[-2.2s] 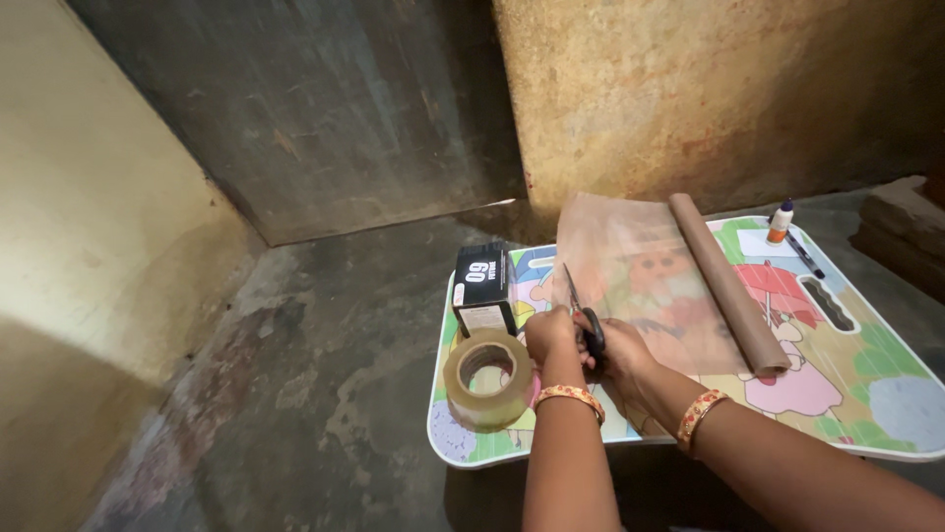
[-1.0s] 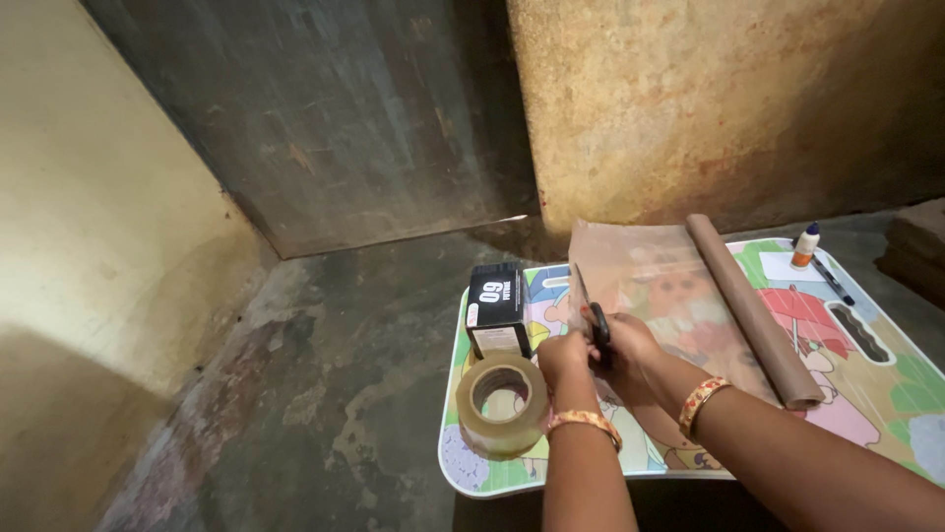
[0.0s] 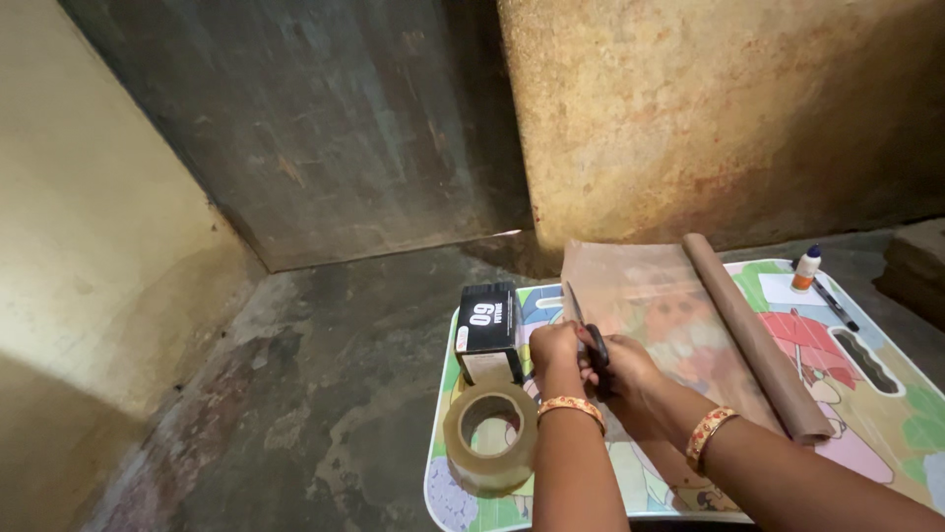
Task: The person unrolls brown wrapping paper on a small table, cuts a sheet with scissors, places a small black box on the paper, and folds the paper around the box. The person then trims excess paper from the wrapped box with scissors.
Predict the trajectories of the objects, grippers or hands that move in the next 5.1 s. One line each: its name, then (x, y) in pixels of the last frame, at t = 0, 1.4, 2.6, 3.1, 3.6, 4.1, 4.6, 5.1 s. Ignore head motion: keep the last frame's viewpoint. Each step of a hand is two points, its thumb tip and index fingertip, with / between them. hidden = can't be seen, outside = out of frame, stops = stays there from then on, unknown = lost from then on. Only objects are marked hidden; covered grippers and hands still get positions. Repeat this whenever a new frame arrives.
black-handled scissors: (586, 332) (584, 291) (586, 270) (619, 292) (654, 298) (666, 306) (672, 315) (679, 321)
brown wrapping paper roll: (687, 337) (680, 317) (677, 300) (726, 308) stops
left hand: (573, 325)/(581, 336) (577, 326)/(574, 337) (556, 318)/(556, 320) (596, 290)/(594, 283) (648, 325)/(642, 318) (662, 331)/(663, 319) (665, 337)/(666, 330) (704, 385)/(686, 369)
right hand: (585, 326)/(588, 349) (580, 287)/(586, 303) (577, 270)/(585, 279) (615, 287)/(613, 295) (658, 311)/(665, 305) (666, 331)/(686, 308) (681, 341)/(696, 312) (680, 341)/(696, 322)

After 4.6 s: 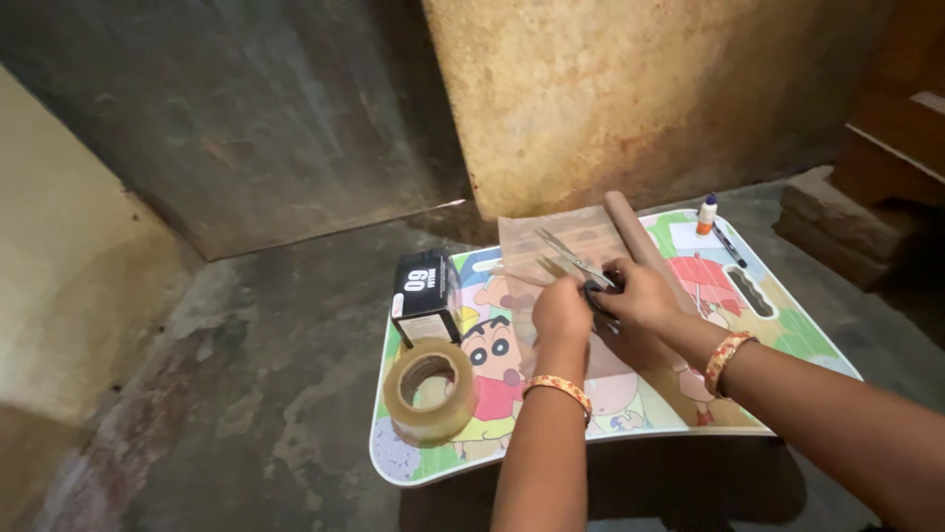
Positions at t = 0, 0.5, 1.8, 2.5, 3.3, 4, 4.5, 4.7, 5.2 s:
black-handled scissors: (588, 273) (593, 278) (577, 276) (574, 281) (580, 274) (563, 291) (555, 288) (551, 273) (549, 274)
thin brown paper strip: hidden hidden hidden (530, 286) (475, 253) (465, 286) (451, 289) hidden hidden
left hand: (580, 293)/(581, 287) (611, 332)/(597, 319) (546, 307)/(548, 294) (534, 276)/(539, 264) (470, 266)/(466, 253) (481, 308)/(482, 297) (487, 292)/(489, 285) (482, 262)/(482, 255) (487, 272)/(484, 271)
right hand: (595, 296)/(609, 269) (594, 295)/(609, 278) (586, 305)/(598, 280) (587, 309)/(596, 283) (579, 297)/(596, 277) (563, 316)/(581, 293) (560, 312)/(574, 292) (556, 294)/(570, 274) (553, 299)/(567, 276)

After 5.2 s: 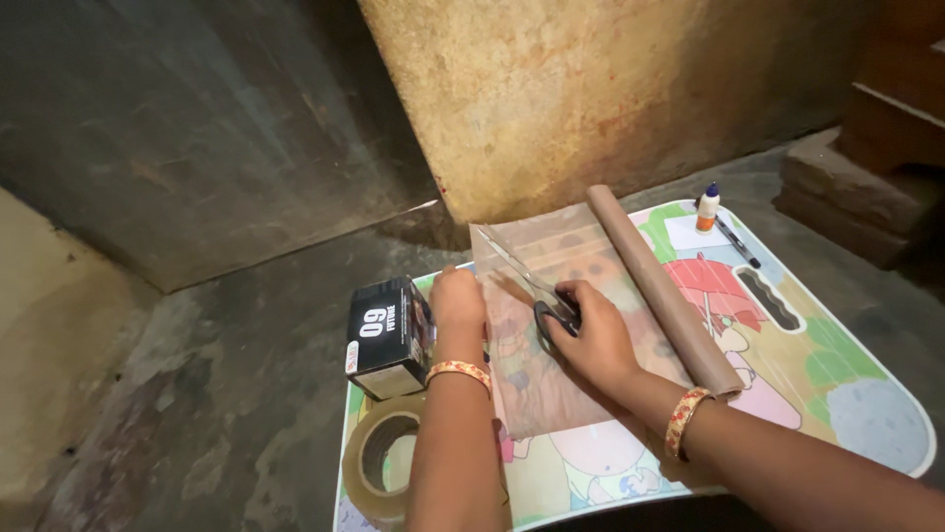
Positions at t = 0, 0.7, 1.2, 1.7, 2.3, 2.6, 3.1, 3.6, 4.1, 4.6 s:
black-handled scissors: (540, 291) (534, 288) (525, 296) (523, 293) (513, 286) (473, 260) (435, 246) (416, 230) (404, 238) (401, 250)
small black box: (388, 337) (388, 337) (388, 337) (388, 337) (388, 337) (388, 337) (389, 345) (411, 349) (418, 343) (433, 341)
thin brown paper strip: hidden hidden hidden hidden (467, 287) (423, 239) (411, 276) (401, 310) hidden hidden
left hand: (472, 286)/(469, 285) (402, 265)/(403, 261) (433, 277)/(421, 277) (430, 274)/(415, 269) (461, 298)/(458, 293) (402, 252)/(397, 251) (404, 300)/(412, 302) (386, 302)/(396, 292) (399, 332)/(405, 332) (406, 338)/(408, 323)
right hand: (548, 320)/(562, 291) (540, 318)/(554, 290) (531, 323)/(546, 298) (530, 320)/(545, 294) (519, 311)/(537, 288) (488, 289)/(508, 263) (458, 280)/(455, 251) (443, 264)/(437, 234) (438, 270)/(425, 242) (433, 272)/(425, 250)

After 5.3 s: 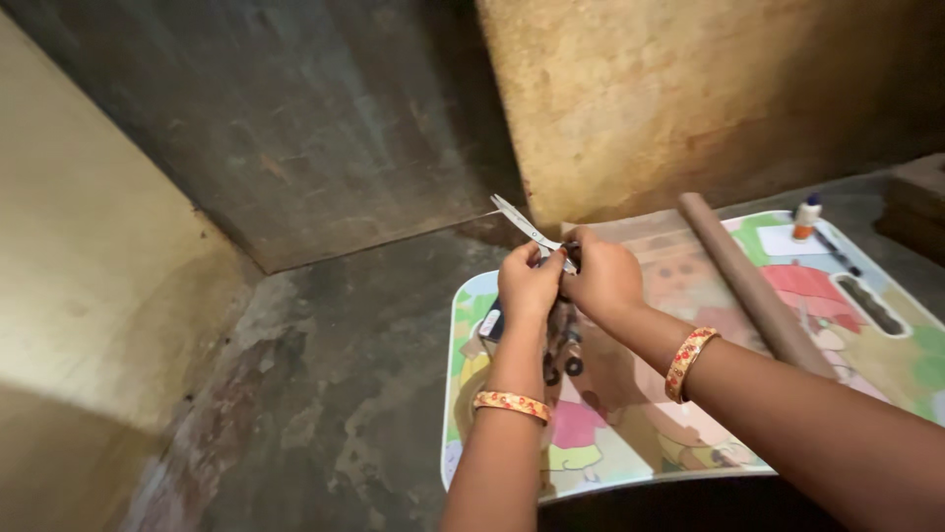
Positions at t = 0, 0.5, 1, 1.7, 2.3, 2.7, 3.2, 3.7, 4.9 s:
black-handled scissors: (546, 245) (714, 261) (814, 276) (832, 300) (846, 317) stops
small black box: (493, 324) (493, 324) (493, 324) (493, 324) (493, 324) (536, 287) (533, 298) (593, 240) (660, 262)
left hand: (561, 251)/(544, 244) (697, 276)/(699, 254) (799, 303)/(790, 279) (819, 326)/(830, 316) (676, 312)/(665, 277) (568, 295)/(523, 271) (566, 328)/(501, 286) (637, 270)/(551, 239) (621, 262)/(601, 267)
right hand: (562, 267)/(569, 241) (715, 289)/(731, 263) (806, 306)/(834, 284) (833, 322)/(845, 316) (687, 313)/(682, 272) (593, 327)/(575, 290) (592, 337)/(572, 292) (657, 266)/(642, 257) (744, 251)/(725, 258)

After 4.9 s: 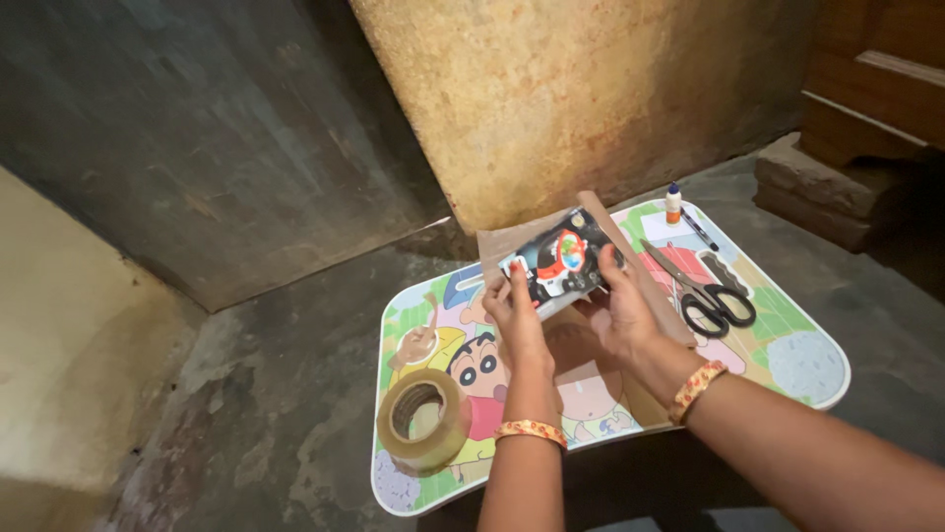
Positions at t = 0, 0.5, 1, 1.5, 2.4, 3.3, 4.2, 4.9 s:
small black box: (558, 265) (557, 271) (553, 280) (541, 273) (555, 268) (550, 272) (549, 272) (545, 265)
left hand: (513, 270)/(505, 275) (507, 269)/(511, 270) (489, 287)/(499, 278) (514, 288)/(494, 272) (523, 298)/(521, 283) (535, 285)/(545, 283) (553, 291)/(530, 287) (545, 298)/(520, 291)
right hand: (610, 248)/(602, 255) (612, 260)/(600, 262) (612, 269)/(602, 258) (594, 263)/(590, 249) (571, 252)/(568, 236) (560, 266)/(564, 243) (580, 289)/(580, 272) (559, 302)/(584, 259)

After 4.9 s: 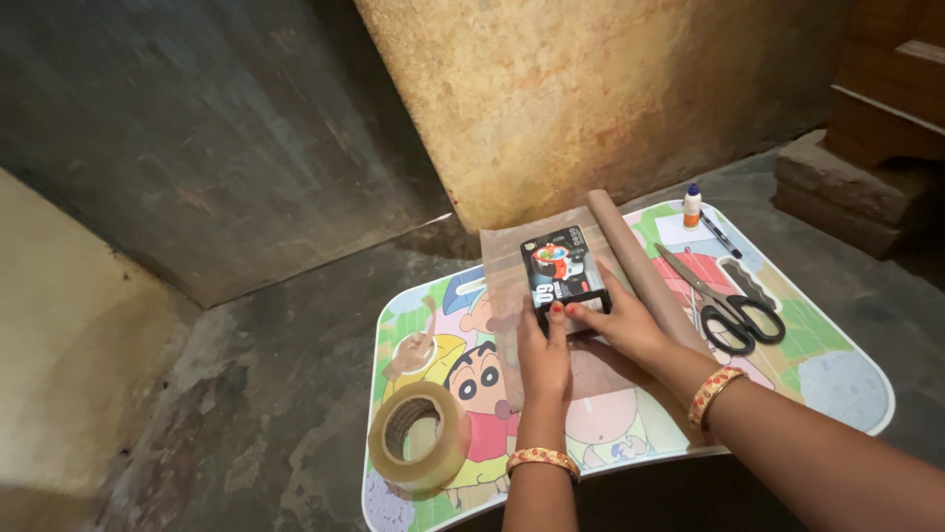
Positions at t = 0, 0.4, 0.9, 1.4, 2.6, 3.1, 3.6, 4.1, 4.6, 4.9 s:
small black box: (564, 276) (556, 273) (560, 304) (560, 304) (560, 304) (544, 310) (549, 311) (560, 303) (576, 305) (580, 309)
brown wrapping paper roll: (628, 270) (628, 270) (628, 270) (628, 270) (628, 270) (570, 296) (582, 290) (614, 274) (642, 272) (644, 280)
left hand: (556, 303)/(528, 294) (579, 327)/(525, 302) (583, 334)/(523, 319) (586, 357)/(520, 341) (587, 376)/(531, 336) (594, 374)/(511, 329) (604, 351)/(502, 321) (610, 325)/(523, 318) (636, 328)/(540, 323) (525, 335)/(497, 329)
right hand: (570, 307)/(597, 260) (562, 315)/(588, 258) (581, 343)/(615, 288) (585, 362)/(616, 306) (589, 392)/(617, 333) (620, 357)/(607, 327) (617, 362)/(603, 328) (641, 341)/(632, 319) stops

